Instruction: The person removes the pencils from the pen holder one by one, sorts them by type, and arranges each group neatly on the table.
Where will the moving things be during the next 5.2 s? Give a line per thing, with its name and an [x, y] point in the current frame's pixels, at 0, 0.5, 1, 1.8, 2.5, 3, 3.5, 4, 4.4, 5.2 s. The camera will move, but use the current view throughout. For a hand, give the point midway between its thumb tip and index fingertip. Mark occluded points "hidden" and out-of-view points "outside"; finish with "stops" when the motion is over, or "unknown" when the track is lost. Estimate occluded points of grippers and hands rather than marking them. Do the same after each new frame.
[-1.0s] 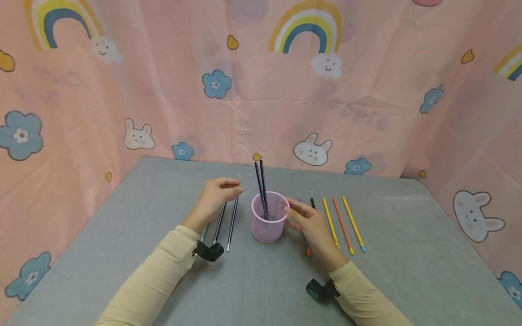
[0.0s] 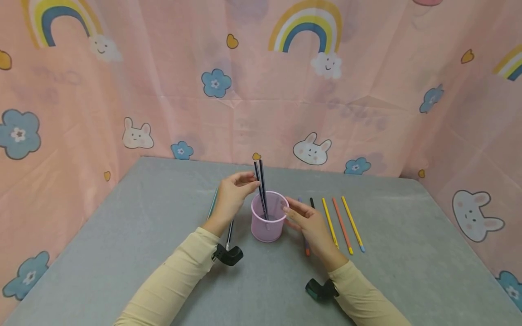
dark striped pencil: [260, 190] [260, 190] [261, 190] [247, 177] [231, 169] [228, 179] [220, 188] [205, 197] [199, 202] [196, 209]
left hand: [266, 178] [267, 178] [266, 178] [250, 162] [232, 153] [234, 161] [230, 170] [221, 177] [217, 183] [212, 193]

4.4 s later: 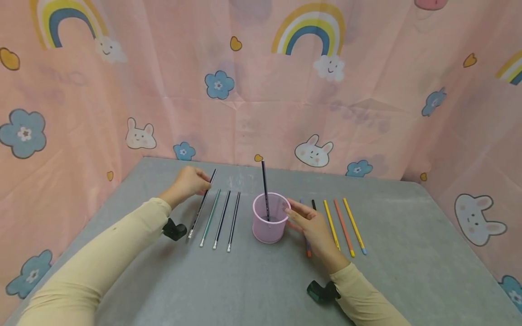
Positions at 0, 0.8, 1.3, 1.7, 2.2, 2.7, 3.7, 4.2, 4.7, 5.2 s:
dark striped pencil: [202, 203] [199, 209] [201, 214] [202, 214] [205, 211] stops
dark navy pencil: [266, 191] [266, 191] [266, 191] [266, 191] [266, 191] [266, 191] [266, 191] [266, 192] [265, 186] [262, 177]
left hand: [219, 183] [214, 193] [214, 196] [214, 198] [224, 189] [249, 184] [273, 184] [274, 182] [272, 174] [267, 164]

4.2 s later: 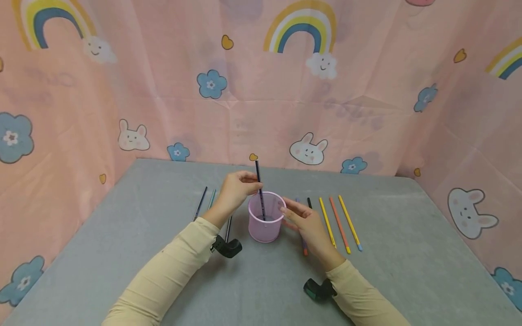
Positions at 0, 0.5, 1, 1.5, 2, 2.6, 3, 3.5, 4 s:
dark navy pencil: [261, 191] [260, 185] [256, 177] [240, 167] [224, 167] [208, 176] [202, 182] [191, 192] [186, 200]
left hand: [269, 182] [266, 173] [261, 164] [245, 155] [230, 154] [217, 161] [212, 166] [205, 175] [201, 184]

